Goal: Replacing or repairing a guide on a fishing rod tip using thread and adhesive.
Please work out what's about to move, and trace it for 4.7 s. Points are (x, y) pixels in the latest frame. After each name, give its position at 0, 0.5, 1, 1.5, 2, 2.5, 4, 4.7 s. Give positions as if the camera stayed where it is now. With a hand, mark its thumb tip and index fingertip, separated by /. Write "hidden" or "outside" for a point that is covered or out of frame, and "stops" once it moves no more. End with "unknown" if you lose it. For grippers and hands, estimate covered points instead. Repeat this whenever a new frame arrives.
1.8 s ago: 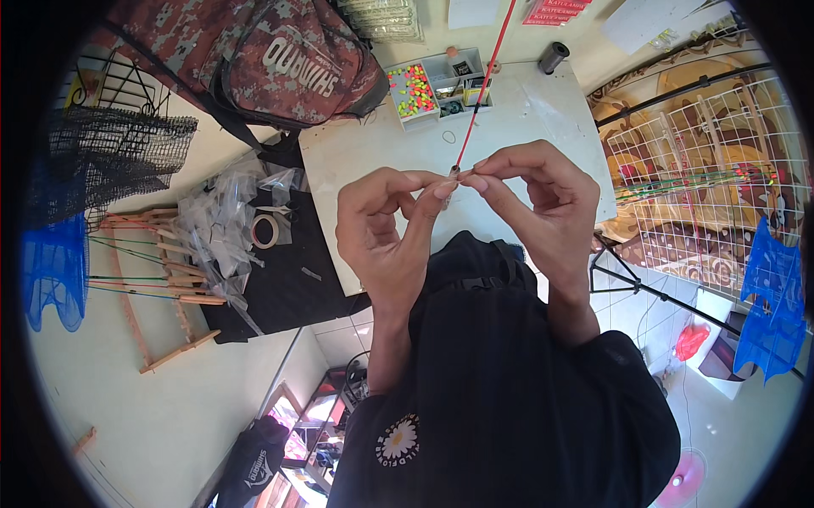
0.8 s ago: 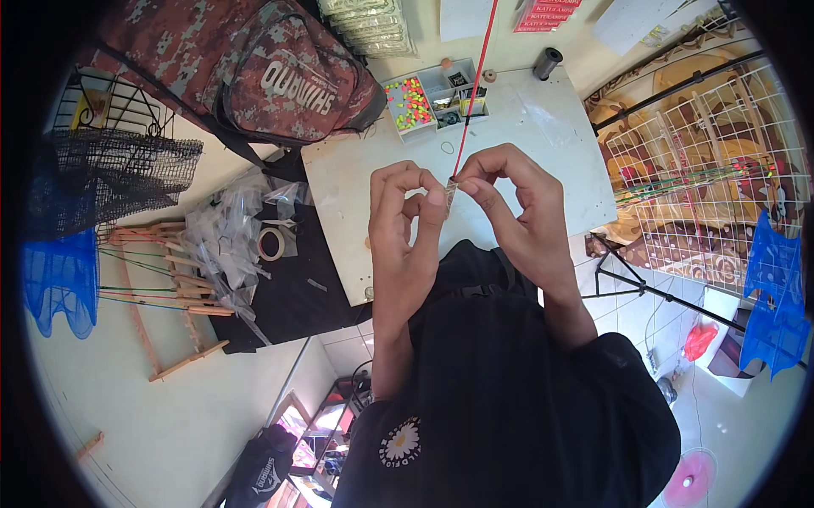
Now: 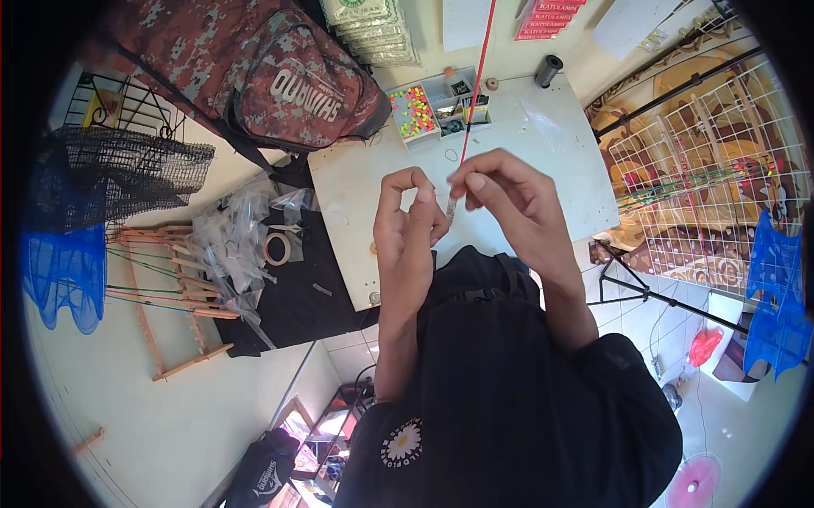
thin pale thread: (444, 193) (440, 191) (445, 184) (432, 182) (391, 199) (314, 259) (450, 242) hidden
left hand: (425, 187)/(428, 182) (425, 188)/(433, 188) (416, 188)/(422, 192) (380, 190)/(381, 191) (275, 221)/(279, 217) (202, 268)/(207, 267) (428, 238)/(418, 229) (236, 245)/(231, 245)
right hand: (467, 189)/(456, 180) (457, 200)/(459, 162) (467, 184)/(475, 166) (493, 170)/(483, 159) (501, 174)/(493, 161) (537, 167)/(525, 168) (494, 209)/(479, 176) (654, 193)/(644, 205)

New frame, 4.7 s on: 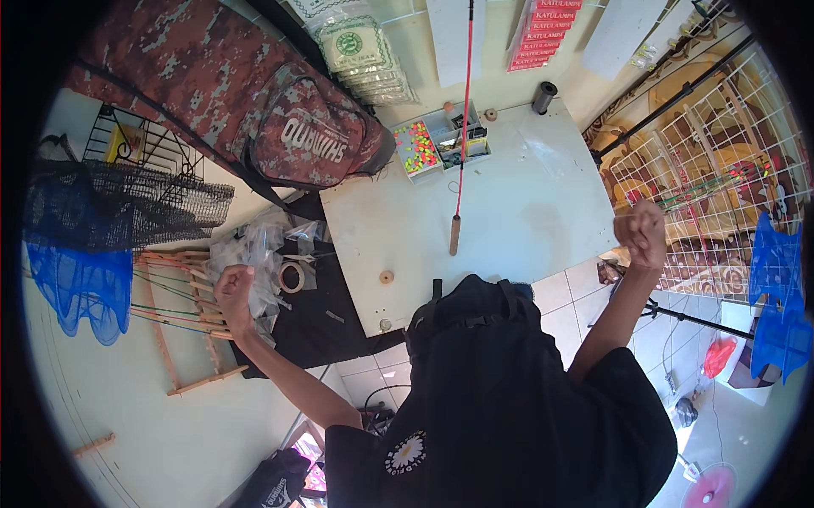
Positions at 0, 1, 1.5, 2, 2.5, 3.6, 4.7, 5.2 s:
thin pale thread: hidden (498, 260) (501, 282) (480, 210) hidden (470, 232) (459, 233) (456, 238)
left hand: (253, 272)/(249, 272) (469, 241)/(469, 226) (459, 227)/(456, 225) (442, 215)/(441, 221) (415, 209)/(417, 217) (458, 227)/(449, 229) (449, 230)/(443, 237) (441, 229)/(438, 235)
right hand: (643, 212)/(635, 225) (491, 231)/(471, 242) (488, 227)/(471, 253) (548, 182)/(540, 215) (630, 176)/(607, 162) (484, 242)/(496, 220) (473, 243)/(472, 228) (471, 245)/(466, 230)

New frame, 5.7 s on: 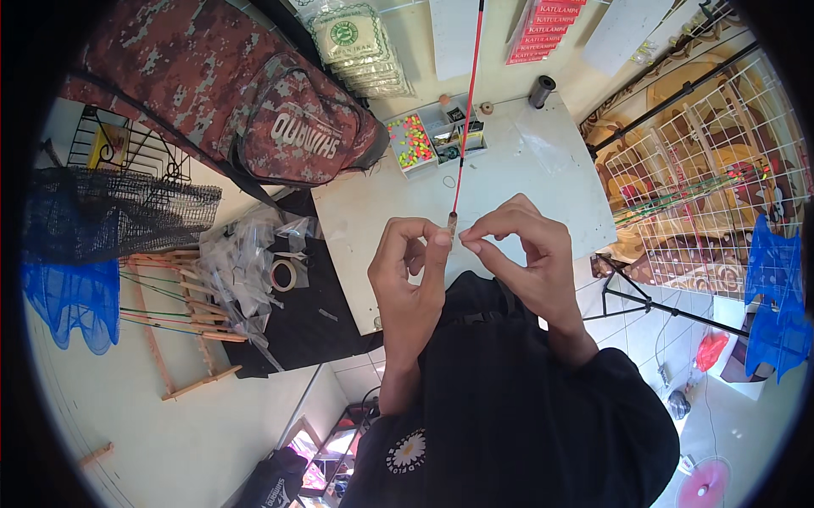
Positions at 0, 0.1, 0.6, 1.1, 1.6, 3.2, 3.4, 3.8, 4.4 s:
thin pale thread: (457, 239) (457, 239) (462, 276) (463, 280) (458, 272) (524, 235) (540, 230) (561, 216) (479, 210)
left hand: (442, 235)/(434, 240) (444, 235)/(435, 241) (442, 233)/(435, 240) (443, 237)/(437, 242) (446, 240)/(441, 239) (388, 230)/(397, 240) (381, 224)/(393, 230) (381, 223)/(393, 233) (400, 220)/(410, 226)
right hand: (474, 249)/(471, 234) (474, 250)/(471, 234) (468, 248)/(471, 238) (465, 253)/(469, 244) (465, 251)/(468, 244) (531, 184)/(513, 205) (571, 178)/(544, 156) (610, 177)/(582, 128) (551, 185)/(542, 175)

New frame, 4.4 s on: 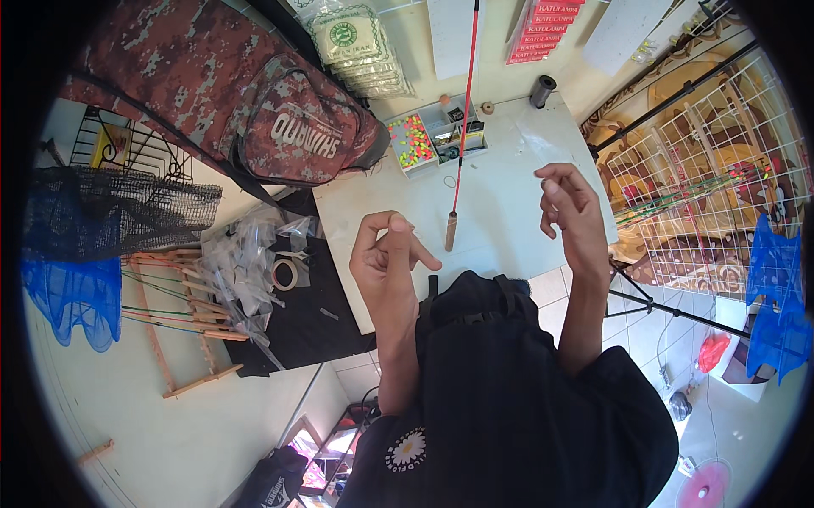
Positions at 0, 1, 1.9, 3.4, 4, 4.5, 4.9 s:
thin pale thread: (477, 210) (443, 247) (448, 280) (454, 245) stops
left hand: (398, 219)/(408, 225) (427, 222)/(432, 227) (427, 227)/(430, 231) (442, 239)/(443, 239) (440, 238)/(440, 238) (442, 239)/(440, 239) (432, 237)/(429, 239)
right hand: (549, 184)/(540, 175) (454, 256)/(462, 236) (455, 265)/(452, 244) (471, 245)/(473, 238) (467, 251)/(469, 241) stops

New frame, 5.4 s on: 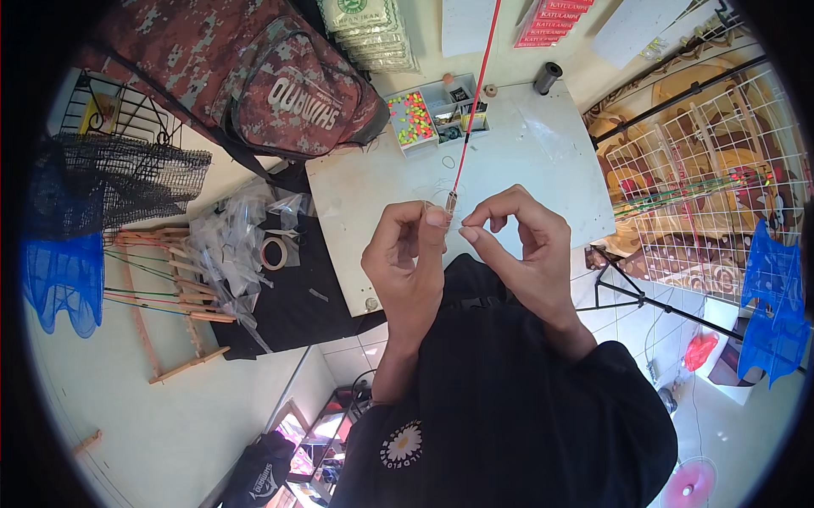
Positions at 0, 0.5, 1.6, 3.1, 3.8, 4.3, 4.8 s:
thin pale thread: (452, 218) (464, 220) (468, 231) (459, 219) (462, 216) (456, 212) (484, 204)
left hand: (437, 212)/(434, 217) (437, 218)/(446, 209) (476, 245)/(454, 195) (454, 216)/(420, 180) (454, 217)/(417, 178) (424, 214)/(391, 167) (413, 206)/(395, 167)
right hand: (469, 236)/(472, 224) (474, 228)/(477, 218) (472, 227)/(477, 218) (463, 227)/(468, 201) (470, 219)/(464, 208) (478, 217)/(478, 204) (511, 188)/(500, 189)

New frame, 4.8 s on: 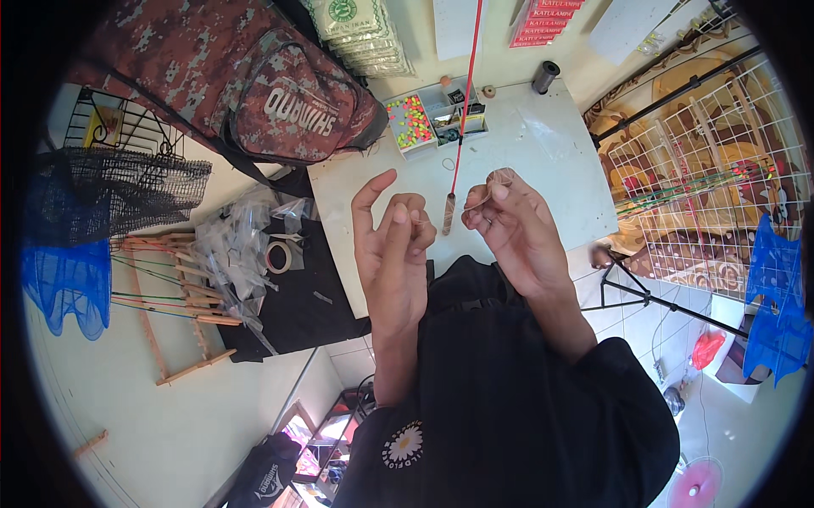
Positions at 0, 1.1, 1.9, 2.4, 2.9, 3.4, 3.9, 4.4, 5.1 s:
thin pale thread: (476, 206) (487, 207) (573, 173) (491, 184) (465, 190) (438, 197) hidden hidden (506, 192)
left hand: (405, 209)/(388, 171) (448, 223)/(434, 195) (397, 207)/(391, 204) (323, 208)/(320, 206) (379, 208)/(372, 199) (384, 217)/(368, 199) (368, 213)/(358, 196) (392, 213)/(391, 206) (369, 207)/(369, 211)
right hand: (503, 188)/(492, 190) (516, 177)/(508, 185) (617, 154)/(604, 146) (681, 162)/(678, 152) (529, 183)/(530, 137) (495, 184)/(492, 186) (678, 150)/(659, 127) (695, 165)/(669, 113) (670, 155)/(656, 132)

